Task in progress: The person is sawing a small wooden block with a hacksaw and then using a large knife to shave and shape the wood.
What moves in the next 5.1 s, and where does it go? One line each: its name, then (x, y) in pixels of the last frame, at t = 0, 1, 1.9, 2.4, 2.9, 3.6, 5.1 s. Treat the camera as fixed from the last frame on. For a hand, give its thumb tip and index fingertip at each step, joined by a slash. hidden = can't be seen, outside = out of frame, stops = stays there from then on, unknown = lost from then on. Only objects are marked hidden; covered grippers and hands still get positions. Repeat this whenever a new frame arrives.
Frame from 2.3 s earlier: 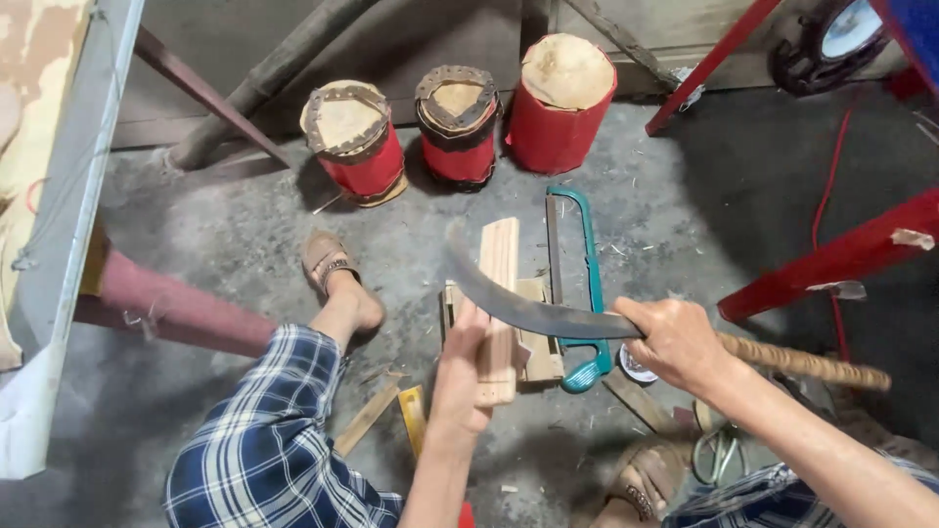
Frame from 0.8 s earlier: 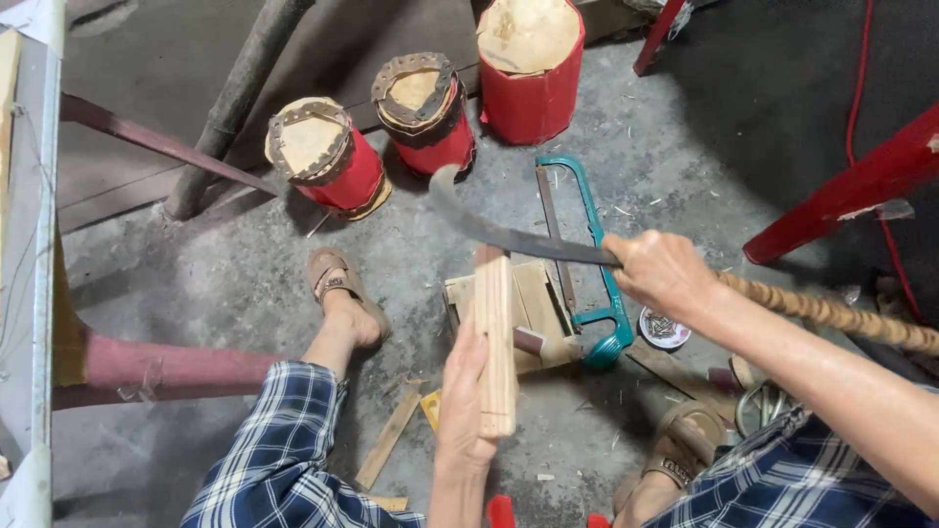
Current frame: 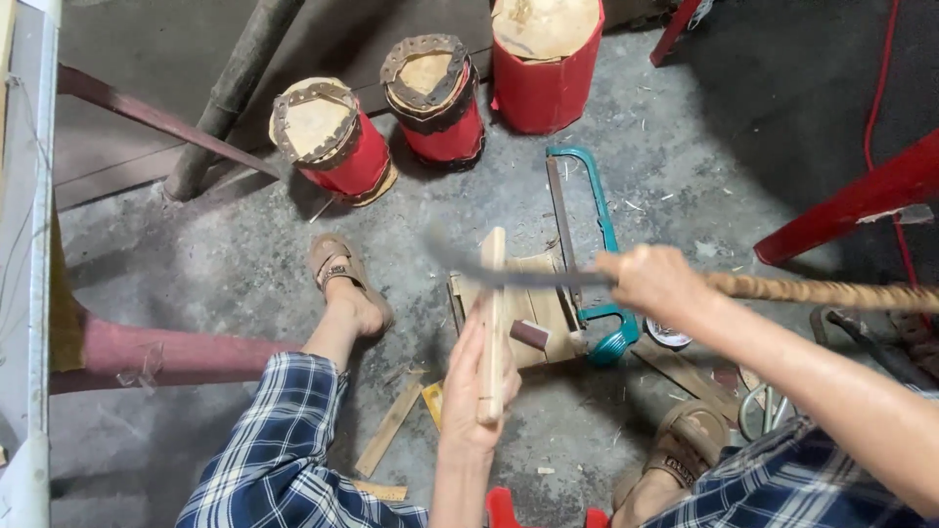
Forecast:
long-handled curved knife: (653, 282) (661, 261) (655, 269) (656, 273) (649, 290) (648, 283) (639, 304)
left hand: (482, 330)/(487, 316) (483, 321)/(494, 285) (485, 331)/(501, 325) (487, 335)/(504, 325) (485, 333)/(503, 315) (495, 329)/(513, 309) (470, 320)/(489, 333)
right hand: (619, 281)/(600, 276) (625, 247)/(627, 249) (617, 275)/(619, 264) (618, 268)/(620, 261) (609, 280)/(612, 277) (609, 275)/(610, 272) (596, 301)/(598, 300)

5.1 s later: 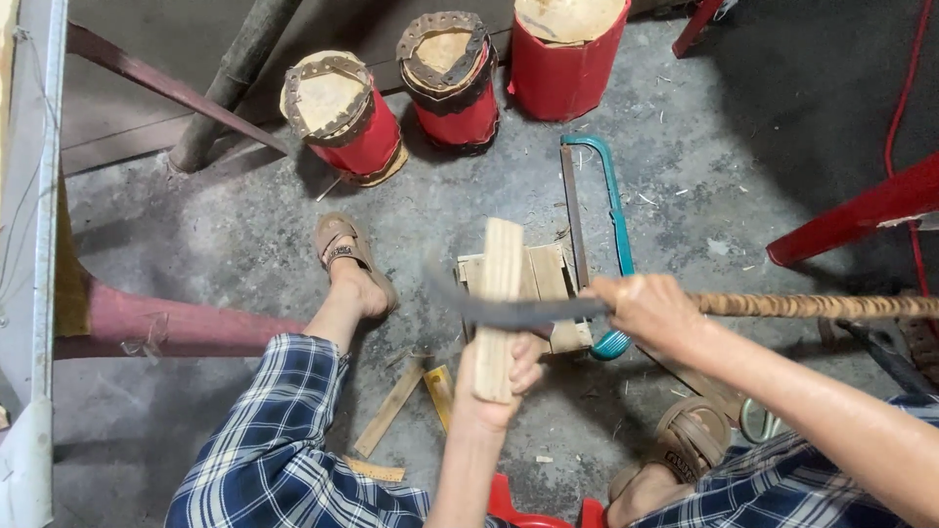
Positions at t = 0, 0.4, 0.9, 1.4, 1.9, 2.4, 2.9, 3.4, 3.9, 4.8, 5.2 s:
small wooden block: (497, 305) (495, 307) (507, 316) (517, 320) (486, 309) (487, 313) (500, 318) (511, 320) (527, 330) (535, 336) (539, 337)
long-handled curved knife: (651, 305) (653, 308) (655, 292) (660, 279) (654, 300) (653, 306) (652, 302) (651, 299) (660, 282) stops
left hand: (483, 312)/(503, 326) (481, 310)/(504, 329) (494, 311)/(517, 338) (498, 310)/(523, 341) (469, 312)/(490, 333) (468, 315)/(492, 345) (481, 318)/(503, 344) (503, 323)/(525, 319) (521, 322)/(541, 312) (531, 336)/(553, 316) (532, 332)/(556, 303)
right hand: (607, 299)/(609, 298) (606, 298)/(615, 296) (611, 279)/(617, 284) (616, 268)/(622, 270) (610, 286)/(618, 291) (602, 289)/(616, 298) (605, 286)/(615, 292) (614, 280)/(612, 284) (623, 268)/(626, 265) stops

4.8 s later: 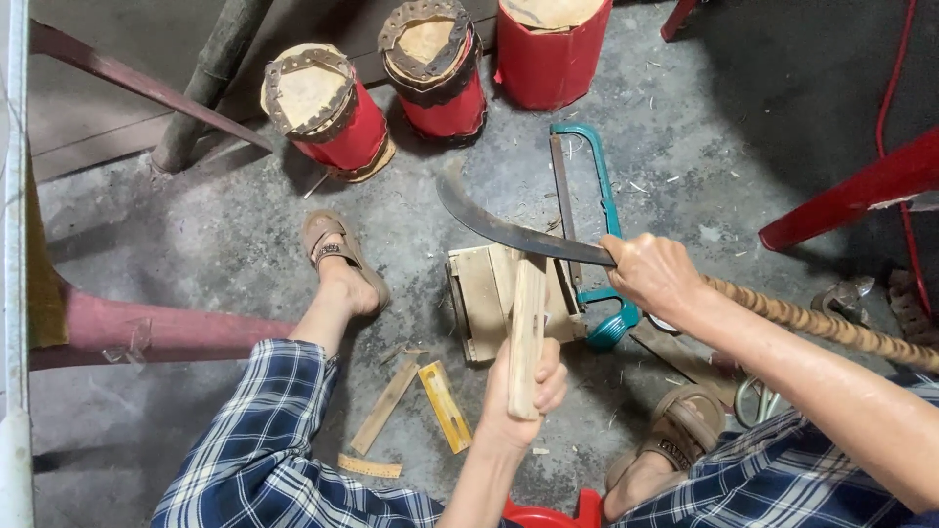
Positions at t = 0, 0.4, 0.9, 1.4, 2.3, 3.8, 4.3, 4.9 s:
small wooden block: (527, 329) (530, 330) (530, 323) (489, 309) (498, 306) (509, 313) (519, 312) (445, 292)
long-handled curved knife: (654, 268) (651, 269) (655, 259) (646, 291) (649, 291) (655, 279) (670, 254) (637, 331)
left hand: (522, 329)/(545, 308) (523, 325)/(547, 295) (523, 325)/(549, 292) (475, 302)/(496, 295) (479, 305)/(482, 287) (493, 303)/(491, 278) (505, 319)/(496, 277) (445, 301)/(456, 299)
right hand: (619, 260)/(621, 258) (614, 257)/(616, 259) (630, 249)/(621, 250) (610, 285)/(605, 282) (605, 277)/(604, 280) (615, 275)/(617, 273) (637, 248)/(626, 248) (605, 334)/(595, 330)

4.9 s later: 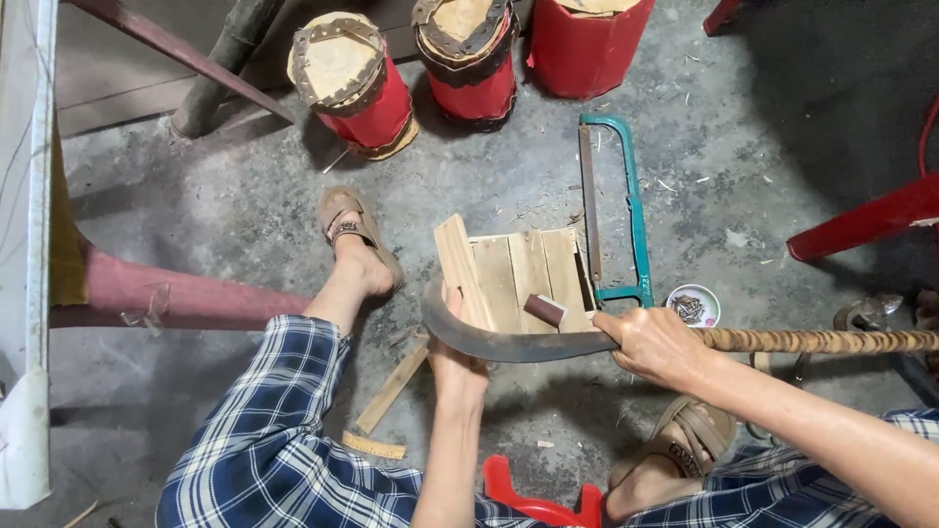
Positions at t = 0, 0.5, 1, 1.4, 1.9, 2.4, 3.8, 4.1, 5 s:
small wooden block: (464, 286) (479, 288) (496, 293) (506, 300) (530, 305) (535, 307) (531, 307) (510, 296) (567, 321)
long-handled curved knife: (656, 339) (656, 336) (661, 328) (663, 317) (677, 293) (679, 281) (684, 290) (661, 331) (749, 273)
left hand: (463, 295)/(474, 293) (476, 304)/(482, 298) (483, 297)/(486, 293) (492, 303)/(495, 290) (512, 300)/(512, 281) (519, 304)/(525, 285) (515, 305)/(519, 285) (495, 291)/(504, 286) (552, 313)/(560, 286)
right hand: (622, 339)/(611, 334) (620, 335)/(606, 324) (622, 329)/(620, 324) (626, 315)/(617, 306) (643, 291)/(634, 284) (642, 281)/(637, 271) (646, 288)/(642, 280) (618, 332)/(614, 327) (721, 264)/(704, 262)

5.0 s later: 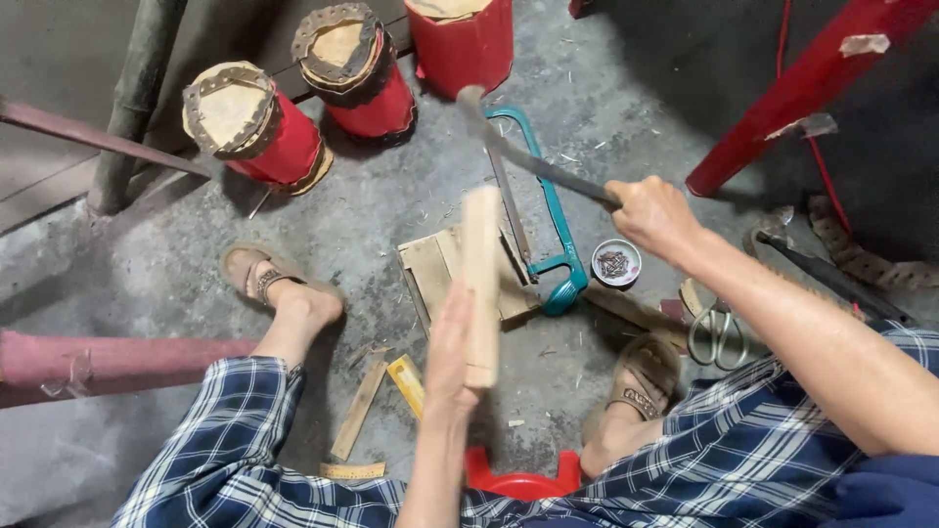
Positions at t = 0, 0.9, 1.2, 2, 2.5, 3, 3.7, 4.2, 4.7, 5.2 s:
small wooden block: (481, 286) (471, 311) (452, 305) (496, 354) (475, 312) (460, 280) (489, 250) (505, 271) stops
long-handled curved knife: (651, 216) (630, 275) (627, 300) (735, 226) (907, 284) (724, 247) (629, 305) (639, 285) (632, 281) (635, 278)
left hand: (461, 280)/(473, 257) (457, 311)/(487, 307) (435, 303)/(479, 289) (447, 368)/(534, 301) (431, 310)/(514, 320) (423, 280)/(473, 279) (463, 262)/(482, 254) (488, 263)/(486, 242) (486, 260)/(481, 236) (492, 272)/(485, 240)
right hand: (626, 212)/(613, 215) (583, 272)/(580, 262) (570, 278)/(566, 277) (673, 212)/(671, 191) (771, 227)/(806, 251) (676, 245)/(664, 235) (588, 296)/(594, 301) (613, 273)/(603, 275) (608, 273)/(591, 268) (604, 271)/(592, 258)

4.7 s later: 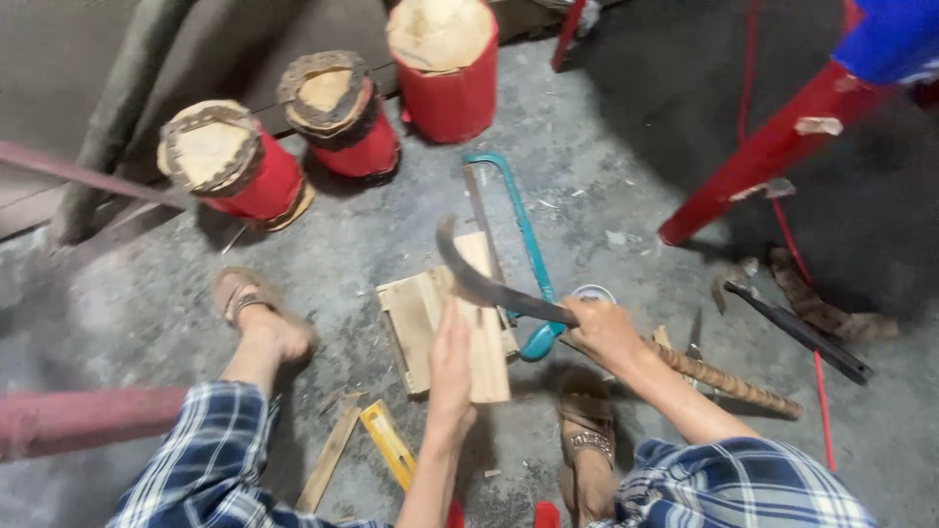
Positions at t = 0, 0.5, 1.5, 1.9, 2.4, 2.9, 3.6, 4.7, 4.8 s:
small wooden block: (481, 317) (482, 319) (457, 319) (435, 316) (394, 309) (366, 315) (387, 310) (385, 315) (380, 314)
long-handled curved knife: (606, 331) (609, 329) (680, 293) (679, 297) (685, 303) stops
folded reddish-brown sandpaper: hidden hidden (471, 330) (471, 330) (471, 330) (458, 331) (593, 362) (623, 382) (623, 382)
left hand: (464, 315)/(460, 288) (470, 325)/(463, 291) (448, 322)/(441, 296) (436, 317)/(422, 296) (388, 312)/(382, 295) (357, 320)/(359, 307) (381, 313)/(382, 300) (377, 319)/(381, 306) (374, 320)/(376, 306)
right hand: (584, 322)/(568, 316) (580, 320)/(568, 306) (649, 283)/(653, 264) (651, 287)/(663, 277) (659, 293)/(668, 274) (459, 345)/(458, 313) (587, 372)/(597, 355) (745, 485)/(819, 502) (739, 479)/(808, 490)

